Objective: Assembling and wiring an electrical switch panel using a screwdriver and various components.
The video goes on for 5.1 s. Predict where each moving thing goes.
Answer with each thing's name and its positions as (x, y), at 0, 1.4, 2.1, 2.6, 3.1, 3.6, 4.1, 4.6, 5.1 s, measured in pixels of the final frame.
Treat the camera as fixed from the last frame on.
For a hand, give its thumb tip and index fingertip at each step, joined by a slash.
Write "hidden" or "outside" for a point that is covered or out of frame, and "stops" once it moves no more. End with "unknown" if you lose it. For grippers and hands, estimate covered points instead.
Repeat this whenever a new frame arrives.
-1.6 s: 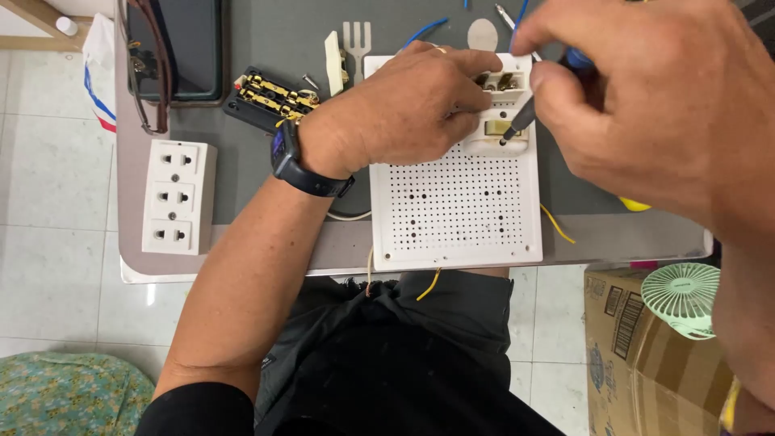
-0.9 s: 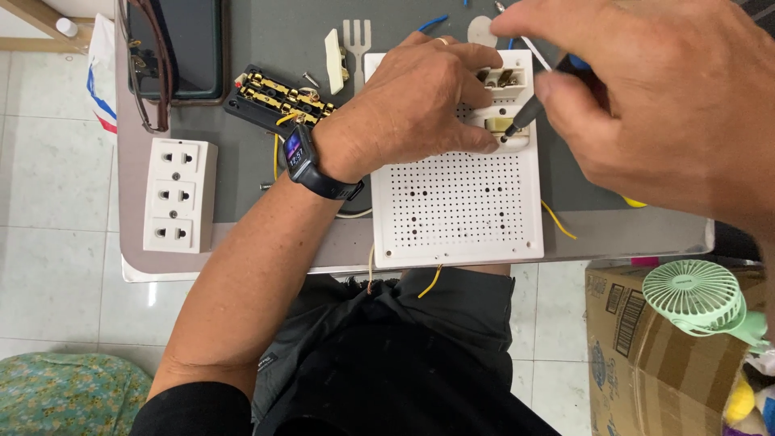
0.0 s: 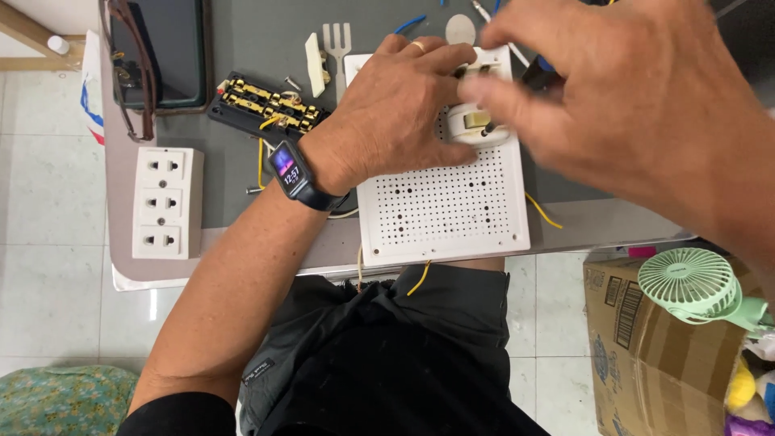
dark screwdriver with blue cap: (533, 82) (542, 97) (550, 98) (545, 76) (515, 108) (514, 100) (517, 96) (526, 101) (540, 93)
left hand: (473, 156)/(472, 102) (487, 152)/(450, 111) (488, 152)/(459, 109) (490, 152)/(456, 109) (486, 158)/(457, 100) (484, 159)/(453, 106) (485, 159)/(461, 97) (485, 159)/(456, 102) (483, 160)/(457, 103)
right hand: (464, 83)/(499, 45) (540, 100)/(503, 42) (553, 98)/(510, 42) (498, 44)/(536, 49) (516, 71)/(493, 55) (525, 82)/(494, 45) (517, 99)/(479, 64) (531, 102)/(499, 61) (489, 93)/(518, 47)

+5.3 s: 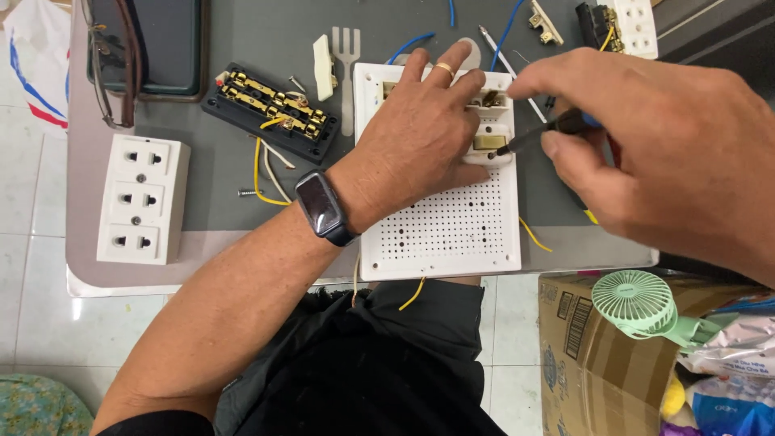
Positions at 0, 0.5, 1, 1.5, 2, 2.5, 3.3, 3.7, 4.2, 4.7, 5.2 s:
white perforated switch panel: (437, 171) (436, 172) (441, 175) (456, 179) (475, 179) (462, 176) (495, 166) (502, 184) (516, 182) (536, 177) (533, 178)
dark screwdriver with blue cap: (550, 131) (554, 133) (579, 130) (645, 143) (622, 180) (504, 336) (581, 287) (568, 281) (581, 273) (610, 266) (610, 264)
white switch with yellowish rocker: (489, 142) (495, 145) (494, 143) (498, 141) (517, 137) (502, 146) (526, 171) (512, 203) (517, 196) (532, 187) (528, 187)
left hand: (485, 176)/(461, 122) (486, 173)/(468, 128) (483, 169)/(499, 113) (491, 171)/(505, 125) (516, 159)/(516, 146) (479, 167)/(524, 124) (531, 190)/(540, 131) (505, 228)/(534, 167) (509, 220)/(527, 181) (529, 211)/(531, 173) (529, 210)/(523, 170)
right hand: (565, 140)/(521, 93) (558, 106)/(543, 77) (576, 120)/(562, 63) (678, 121)/(690, 84) (637, 158)/(652, 129) (510, 297)/(507, 238) (604, 242)/(578, 221) (588, 250)/(567, 194) (586, 238)/(578, 210) (596, 247)/(599, 219) (597, 244)/(598, 216)

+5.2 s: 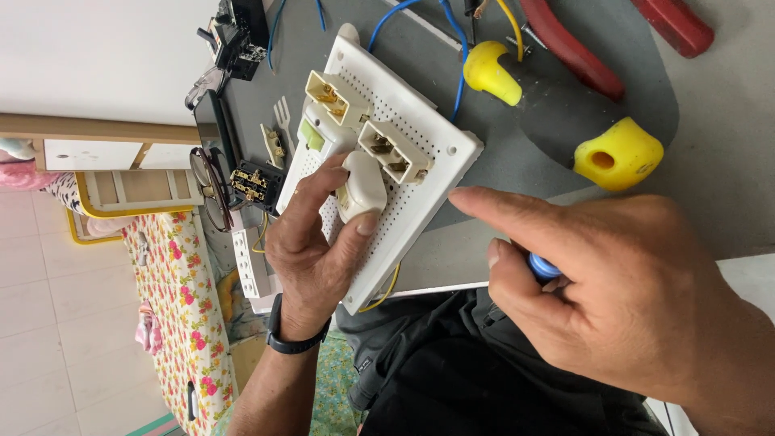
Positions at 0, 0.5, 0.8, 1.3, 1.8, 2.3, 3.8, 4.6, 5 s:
white perforated switch panel: (373, 172) (377, 176) (377, 176) (378, 175) (354, 185) (297, 201) (291, 206) (300, 201) (302, 198)
dark screwdriver with blue cap: (541, 268) (542, 271) (543, 270) (543, 270) (499, 302) (353, 201) (220, 186) (291, 150) (297, 154)
white switch with yellowish rocker: (362, 188) (366, 186) (367, 187) (372, 187) (367, 198) (333, 208) (322, 206) (331, 202) (335, 201)
left hand: (367, 218)/(344, 174) (375, 209)/(350, 171) (377, 212)/(353, 172) (385, 207)/(358, 170) (393, 216)/(352, 182) (366, 222)/(310, 180) (357, 228)/(291, 174) (363, 224)/(305, 170) (364, 225)/(313, 176)
right hand: (513, 233)/(465, 193) (508, 240)/(464, 199) (506, 241)/(466, 198) (502, 242)/(463, 198) (497, 246)/(462, 197) (333, 181)/outside (230, 193)/(203, 180) (299, 159)/(285, 116) (302, 160)/(286, 115)

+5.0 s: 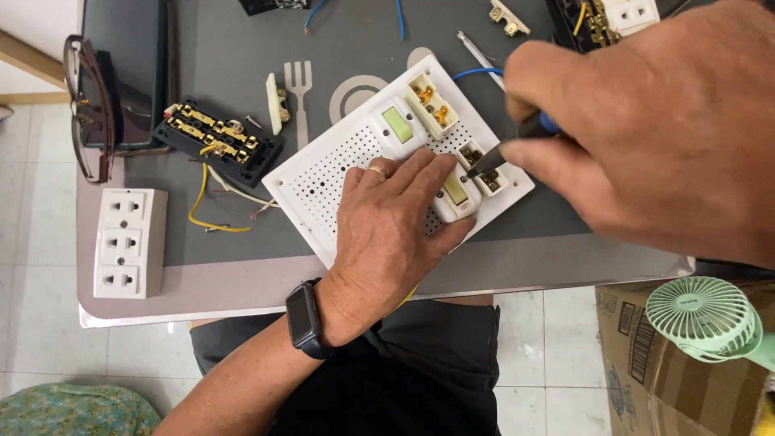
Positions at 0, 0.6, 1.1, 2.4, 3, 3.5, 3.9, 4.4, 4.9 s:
white perforated switch panel: (397, 177) (390, 178) (386, 177) (382, 178) (381, 179) (379, 181) (380, 185) (380, 190) (376, 191)
dark screwdriver with blue cap: (515, 143) (509, 130) (512, 119) (505, 138) (518, 140) (505, 134) (518, 138) (508, 134) (508, 173)
white switch with yellowish rocker: (454, 191) (451, 190) (450, 189) (445, 190) (443, 188) (443, 189) (443, 190) (443, 193) (438, 195)
left hand: (469, 220)/(452, 162) (467, 218)/(447, 162) (466, 219)/(447, 160) (464, 216)/(441, 159) (462, 218)/(437, 157) (464, 217)/(436, 159) (462, 220)/(436, 162) (463, 224)/(437, 164) (458, 224)/(430, 174)
right hand: (507, 149)/(558, 114) (484, 112)/(573, 90) (498, 138)/(532, 75) (479, 138)/(554, 108) (530, 149)/(541, 116) (481, 113)/(562, 99) (493, 131)/(586, 135) (491, 130)/(538, 68) (482, 161)/(515, 151)

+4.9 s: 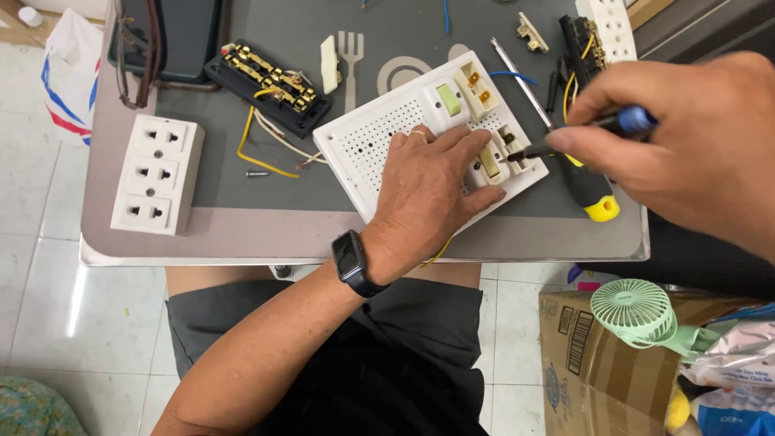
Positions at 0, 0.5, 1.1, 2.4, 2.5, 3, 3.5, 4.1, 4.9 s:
dark screwdriver with blue cap: (574, 138) (549, 143) (549, 148) (533, 137) (533, 135) (540, 120) (523, 104) (510, 132) (515, 145)
left hand: (502, 190)/(486, 144) (503, 189)/(486, 138) (501, 193)/(486, 137) (494, 193)/(493, 139) (495, 192)/(493, 139) (497, 195)/(494, 140) (497, 193)/(490, 137) (499, 197)/(493, 141) (495, 201)/(490, 126)
right hand: (553, 127)/(582, 121) (550, 125)/(570, 133) (547, 134)/(571, 140) (533, 139)/(559, 109) (514, 130)/(578, 108) (523, 124)/(559, 103) (521, 102)/(533, 104) (510, 107)/(538, 85) (506, 121)/(565, 111)

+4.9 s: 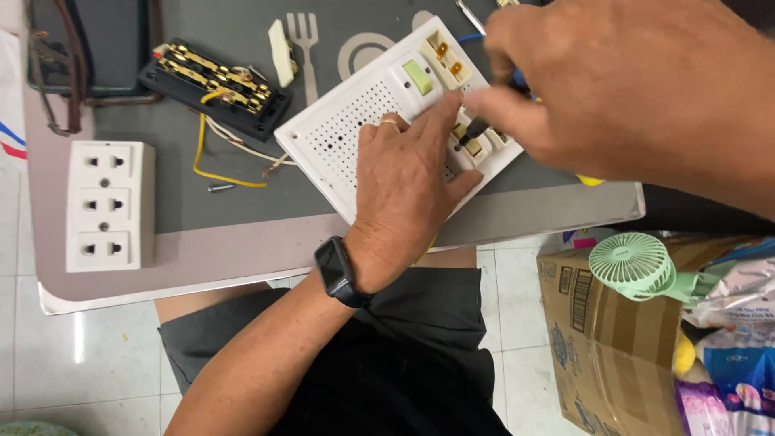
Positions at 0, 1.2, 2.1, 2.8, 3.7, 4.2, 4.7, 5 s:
dark screwdriver with blue cap: (487, 116) (500, 121) (499, 124) (531, 102) (503, 121) (490, 129) (487, 133) (493, 132)
left hand: (475, 177)/(458, 98) (479, 177)/(461, 102) (481, 173)/(469, 110) (484, 174)/(472, 119) (473, 177)/(453, 123) (473, 177)/(459, 122) (480, 173)/(466, 126) (480, 173)/(467, 127)
right hand: (474, 91)/(536, 71) (494, 102)/(583, 87) (501, 131)/(481, 107) (487, 120)/(554, 94) unknown

